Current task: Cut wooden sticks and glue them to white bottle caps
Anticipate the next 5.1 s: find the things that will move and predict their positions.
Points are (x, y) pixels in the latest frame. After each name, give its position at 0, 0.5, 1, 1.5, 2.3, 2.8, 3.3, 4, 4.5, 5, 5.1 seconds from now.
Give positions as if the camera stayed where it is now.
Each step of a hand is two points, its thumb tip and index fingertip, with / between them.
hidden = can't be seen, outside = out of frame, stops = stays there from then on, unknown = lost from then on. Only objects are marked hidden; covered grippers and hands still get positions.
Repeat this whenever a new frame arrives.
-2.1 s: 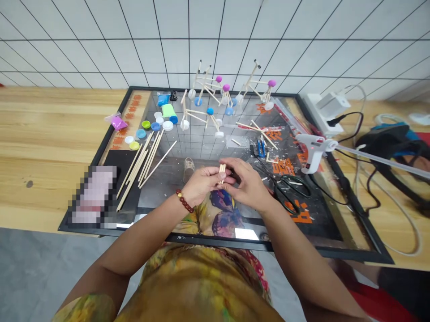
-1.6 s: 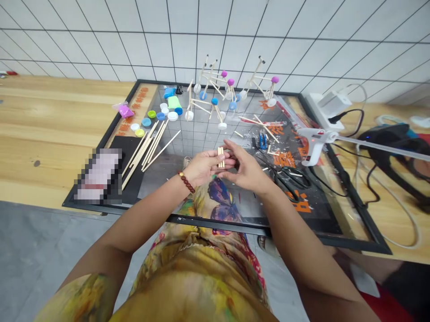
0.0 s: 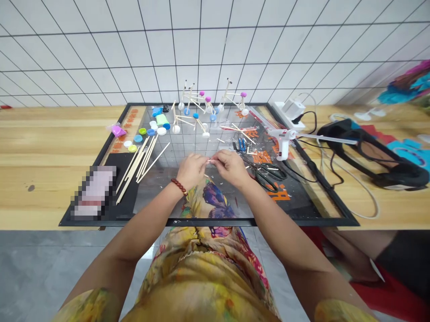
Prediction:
blue-handled snips: (242, 145) (242, 145) (240, 149) (225, 163) (235, 155) (227, 151) (215, 159) (212, 158) (212, 158) (226, 153) (229, 152)
red-handled pliers: hidden (232, 174) (232, 174) (232, 174) (236, 169) (231, 154) stops
short wooden stick: (209, 161) (204, 173) stops
red and white pen: (230, 129) (230, 129) (230, 129) (235, 137) (235, 132) stops
left hand: (207, 162)/(211, 166) (199, 152)/(203, 152) (203, 152)/(206, 153) (208, 150)/(208, 154) (202, 147)/(202, 152) (204, 149)/(206, 154) (207, 151)/(206, 159) (209, 153)/(206, 165) (210, 153)/(207, 166) (206, 149)/(208, 152) (202, 146)/(202, 147)
right hand: (210, 160)/(210, 164) (237, 153)/(236, 153) (241, 142)/(245, 143) (235, 148)/(231, 142) (231, 154)/(233, 155) (220, 151)/(220, 147) (210, 162)/(211, 161) (210, 162)/(214, 167) (210, 161)/(213, 169) unknown

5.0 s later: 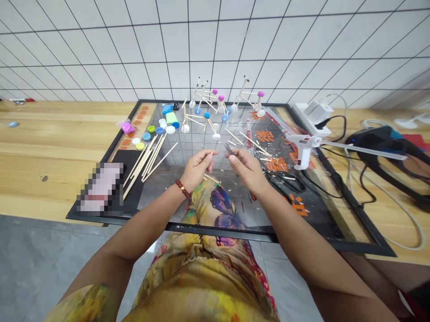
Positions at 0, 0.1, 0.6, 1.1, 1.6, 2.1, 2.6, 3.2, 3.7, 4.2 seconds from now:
blue-handled snips: (238, 158) (240, 157) (230, 174) (234, 161) (229, 167) (231, 172) (227, 161) (223, 169) (223, 170) (220, 170)
short wooden stick: (212, 153) (207, 150) (202, 162) (207, 157) (198, 169) (189, 183) stops
short wooden stick: (212, 178) (212, 178) (212, 179) (219, 157) (215, 163) (195, 151) (202, 152) (210, 162) (206, 173) (202, 182)
short wooden stick: (206, 177) (206, 177) (206, 177) (200, 170) (194, 164) (190, 158) hidden hidden hidden (201, 185)
left hand: (216, 153)/(217, 155) (211, 149)/(212, 149) (207, 169)/(206, 167) (220, 157)/(217, 159) (217, 150)/(217, 161) (194, 138)/(196, 148) (208, 147)/(208, 152) (212, 152)/(211, 163) (220, 167)/(221, 170) (192, 137)/(191, 130)

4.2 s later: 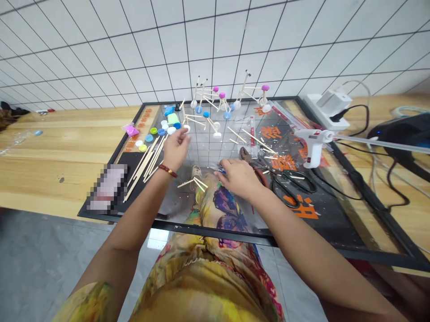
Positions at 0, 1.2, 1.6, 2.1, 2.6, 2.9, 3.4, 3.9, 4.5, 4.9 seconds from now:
blue-handled snips: (220, 170) (220, 172) (222, 172) (222, 173) (222, 171) (221, 171) (225, 168) (233, 160) (239, 159) (235, 162)
stick tricycle model with white caps and blue seat: (201, 122) (199, 120) (198, 123) (187, 108) (179, 102) (174, 98) (199, 116) (230, 123) (241, 128) (238, 124)
left hand: (191, 138)/(190, 131) (183, 119)/(184, 117) (182, 121)/(183, 119) (181, 124)/(181, 121) unknown
right hand: (216, 173)/(221, 170) (216, 172)/(221, 171) (216, 172)/(222, 170) (217, 172)/(223, 170) (217, 173)/(223, 170) (217, 172)/(222, 170) (218, 168)/(223, 163) (222, 160)/(222, 149) (227, 155)/(228, 147) (220, 161)/(222, 144)

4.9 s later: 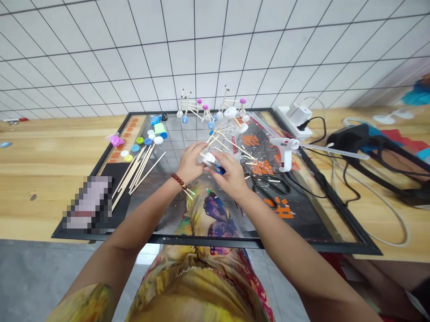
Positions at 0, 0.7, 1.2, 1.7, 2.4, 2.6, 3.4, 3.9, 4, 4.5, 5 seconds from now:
blue-handled snips: (219, 169) (209, 179) (244, 152) (241, 154) (238, 154) (236, 154) (229, 159) (240, 155) (241, 155) (237, 165) (241, 164)
stick tricycle model with white caps and blue seat: (220, 134) (197, 149) (196, 146) (196, 145) (197, 146) (194, 143) (198, 133) (216, 144) (218, 144) (218, 143) (208, 137)
left hand: (203, 162)/(210, 147) (178, 146)/(176, 133) (179, 148)/(177, 134) (180, 140)/(179, 138) (179, 139)/(177, 137) (173, 138)/(173, 134) (176, 135)/(181, 137) (195, 143)/(200, 146) (193, 142)/(201, 145) (196, 154)/(196, 134) (194, 142)/(191, 139)
right hand: (206, 168)/(206, 153) (209, 179)/(199, 171) (235, 146)/(227, 156) (234, 147)/(228, 157) (229, 149)/(225, 158) (227, 150)/(223, 159) (212, 158)/(217, 155) (230, 147)/(230, 151) (231, 145)/(233, 152) (229, 146)/(233, 152) (238, 136)/(234, 151)

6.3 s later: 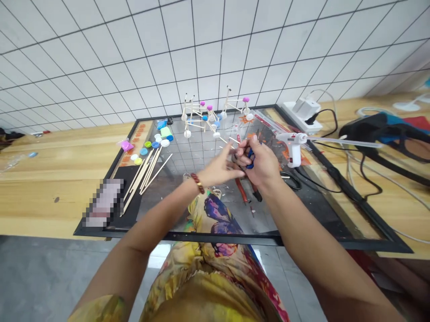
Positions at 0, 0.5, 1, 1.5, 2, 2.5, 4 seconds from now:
blue-handled snips: (251, 158) (357, 138) (270, 163) (245, 145) (313, 123) (250, 160) hidden
left hand: (241, 170)/(239, 148) (233, 160)/(232, 162) (221, 142)/(221, 145) (239, 158)/(236, 150) (196, 142)/(201, 145) (202, 136)/(204, 143) (247, 159)/(239, 175)
right hand: (250, 129)/(244, 146) (353, 111)/(329, 135) (248, 171)/(255, 159) (225, 155)/(235, 162) (285, 136)/(283, 138) (238, 166)/(238, 145) (228, 186)/(230, 177)

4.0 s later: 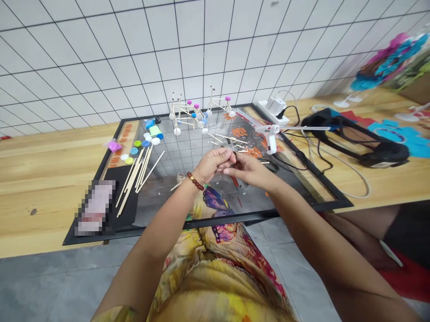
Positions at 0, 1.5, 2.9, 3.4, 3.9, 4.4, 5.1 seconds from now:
short wooden stick: hidden hidden (190, 182) hidden hidden hidden (198, 175)
red and white pen: hidden (280, 94) (244, 120) stops
left hand: (238, 146)/(232, 162) (229, 149)/(227, 147) (180, 182)/(177, 180) (193, 167)/(195, 165) (188, 164)/(191, 166) (194, 168)/(201, 166) (140, 148)/(142, 147)
right hand: (224, 172)/(223, 165) (249, 126)/(242, 127) (193, 185)/(193, 183) (202, 175)/(202, 177) (203, 177)/(201, 176) (205, 170)/(200, 161) (199, 177)/(196, 171)

